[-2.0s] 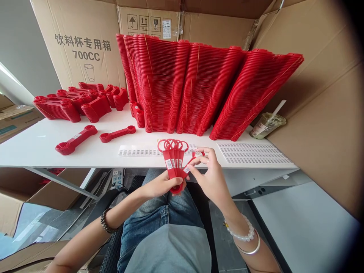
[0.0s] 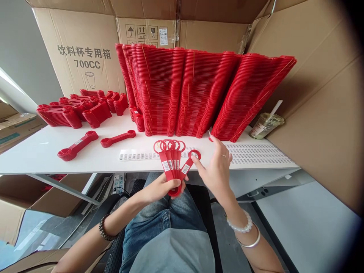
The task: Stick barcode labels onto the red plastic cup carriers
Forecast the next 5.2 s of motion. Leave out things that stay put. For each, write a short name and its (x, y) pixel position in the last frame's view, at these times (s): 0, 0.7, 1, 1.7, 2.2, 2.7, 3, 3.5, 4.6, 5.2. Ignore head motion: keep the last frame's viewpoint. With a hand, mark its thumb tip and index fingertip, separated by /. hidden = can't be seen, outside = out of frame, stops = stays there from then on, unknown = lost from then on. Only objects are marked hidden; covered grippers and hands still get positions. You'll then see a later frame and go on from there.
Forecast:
bunch of red plastic cup carriers: (172, 167) (177, 171) (184, 173) (172, 167) (174, 167) (174, 168) (170, 164) (172, 166) (165, 145) (164, 145)
left hand: (183, 180)/(187, 181) (184, 190)/(189, 187) (183, 195)/(188, 192) (185, 179)/(187, 180) (185, 181)/(187, 182) (185, 182)/(186, 182) (183, 176)/(180, 186) (184, 180)/(181, 187) (174, 141)/(173, 143) (174, 144)/(173, 143)
right hand: (193, 156)/(207, 136) (207, 153)/(225, 140) (202, 155)/(222, 141) (188, 163)/(189, 170) (188, 165)/(190, 171) (187, 165)/(188, 170) (185, 161)/(185, 160) (179, 166)/(188, 146) (186, 145)/(188, 147) (191, 143)/(190, 133)

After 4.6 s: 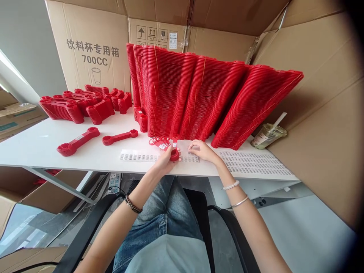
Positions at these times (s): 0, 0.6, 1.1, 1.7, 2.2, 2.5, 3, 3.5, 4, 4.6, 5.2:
bunch of red plastic cup carriers: (167, 147) (167, 147) (167, 147) (166, 147) (186, 166) (186, 168) (185, 170) (190, 194) (188, 172) (181, 171) (181, 171)
left hand: (177, 144)/(176, 147) (176, 147)/(176, 146) (176, 147)/(176, 147) (176, 146)/(176, 148) (190, 185)/(194, 181) (188, 184)/(192, 181) (185, 187)/(191, 183) (186, 190)/(191, 185) (187, 194)/(190, 190) (189, 186)/(191, 191) (190, 187)/(189, 199)
right hand: (188, 149)/(190, 151) (194, 147)/(193, 137) (198, 152)/(197, 142) (206, 152)/(213, 134) (209, 155)/(227, 134) (216, 157)/(235, 137) (213, 164)/(244, 142) (218, 168)/(248, 144) (223, 184)/(264, 166) (198, 171)/(211, 153) (198, 171)/(205, 160)

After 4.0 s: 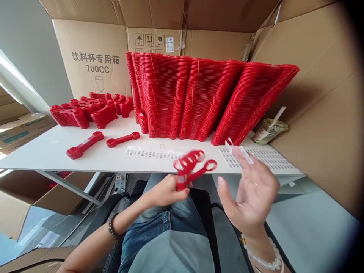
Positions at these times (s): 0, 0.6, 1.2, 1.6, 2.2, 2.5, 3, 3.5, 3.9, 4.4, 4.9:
bunch of red plastic cup carriers: (187, 170) (180, 168) (180, 169) (180, 169) (179, 169) (178, 169) (182, 170) (193, 181) (179, 169) (181, 171) (182, 171)
left hand: (187, 191)/(190, 187) (188, 183)/(191, 187) (189, 183)/(189, 195) (189, 182)/(189, 194) (190, 183)/(188, 193) (189, 182)/(188, 192) (190, 188)/(191, 189) (188, 205)/(191, 201) (189, 184)/(192, 187) (190, 187)/(191, 186) (190, 188)/(191, 187)
right hand: (218, 177)/(250, 157) (196, 168)/(208, 149) (196, 167)/(203, 156) (197, 167)/(201, 158) (195, 166)/(189, 156) (192, 165)/(199, 147) (210, 155)/(222, 142) (209, 164)/(221, 151) (201, 167)/(209, 152) (196, 168)/(204, 154) (196, 167)/(203, 154)

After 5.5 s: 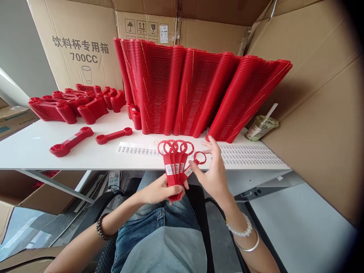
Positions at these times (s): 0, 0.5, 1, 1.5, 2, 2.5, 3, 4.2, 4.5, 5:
bunch of red plastic cup carriers: (176, 169) (64, 122) outside (47, 124) (153, 157) (161, 161) (160, 166) (168, 160) stops
single red plastic cup carrier: (114, 135) (114, 135) (103, 136) (105, 133) (177, 148) (169, 168) (153, 176) (165, 164) (165, 164) (162, 164)
left hand: (185, 188)/(186, 189) (99, 140)/(109, 139) (33, 133)/(51, 129) (61, 137)/(80, 138) (156, 172)/(161, 179) (162, 165)/(162, 188) (155, 179)/(169, 193) (173, 184)/(177, 178) (173, 183)/(177, 178) (174, 183)/(174, 180)
right hand: (189, 160)/(206, 135) (145, 140)/(142, 122) (110, 135)/(108, 128) (117, 131)/(108, 118) (193, 151)/(193, 139) (189, 161)/(177, 154) (176, 166)/(160, 159) (172, 152)/(175, 157) stops

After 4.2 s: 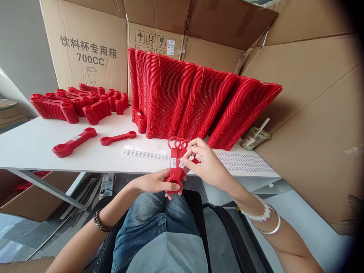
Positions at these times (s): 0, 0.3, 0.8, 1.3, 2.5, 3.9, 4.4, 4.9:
bunch of red plastic cup carriers: (177, 165) (178, 164) (177, 163) (176, 162) (186, 179) (192, 196) (194, 187) (130, 143)
single red plastic cup carrier: (180, 168) (180, 168) (178, 167) (177, 163) (188, 179) (208, 197) (215, 190) (134, 143)
left hand: (184, 187)/(185, 182) (184, 187)/(185, 183) (187, 186)/(183, 184) (185, 185)/(183, 180) (188, 208)/(189, 199) (173, 224)/(192, 224) (190, 201)/(191, 193) (133, 152)/(127, 150)
right hand: (182, 158)/(185, 162) (182, 159)/(184, 163) (183, 157)/(184, 162) (178, 154)/(184, 133) (205, 152)/(197, 145) (199, 167)/(193, 167) (195, 165)/(197, 167) (205, 157)/(204, 153)

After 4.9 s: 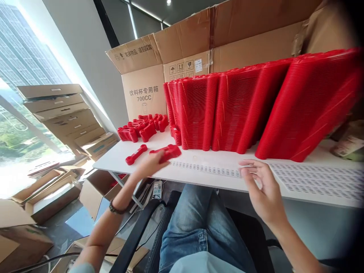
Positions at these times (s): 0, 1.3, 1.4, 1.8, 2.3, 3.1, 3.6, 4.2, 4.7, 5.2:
bunch of red plastic cup carriers: (167, 154) (137, 149) stops
strip of barcode labels: (206, 169) (206, 169) (206, 169) (206, 169) (206, 169) (197, 171) (214, 191) (204, 196) (203, 193) (199, 198)
left hand: (170, 162)/(166, 160) (139, 151)/(134, 151) (139, 151)/(134, 151) (139, 150)/(134, 150) (140, 141)/(137, 139) (205, 174)/(205, 172) (221, 202)/(214, 194) (221, 203)/(215, 196) (218, 196)/(208, 190) (220, 191)/(208, 192)
right hand: (242, 168)/(242, 163) (226, 173)/(224, 178) (225, 174)/(224, 179) (224, 175)/(223, 180) (226, 173)/(224, 176) (231, 175)/(232, 177) (227, 180)/(239, 189) (215, 183)/(231, 195) (222, 181)/(221, 179) (215, 183)/(214, 182)

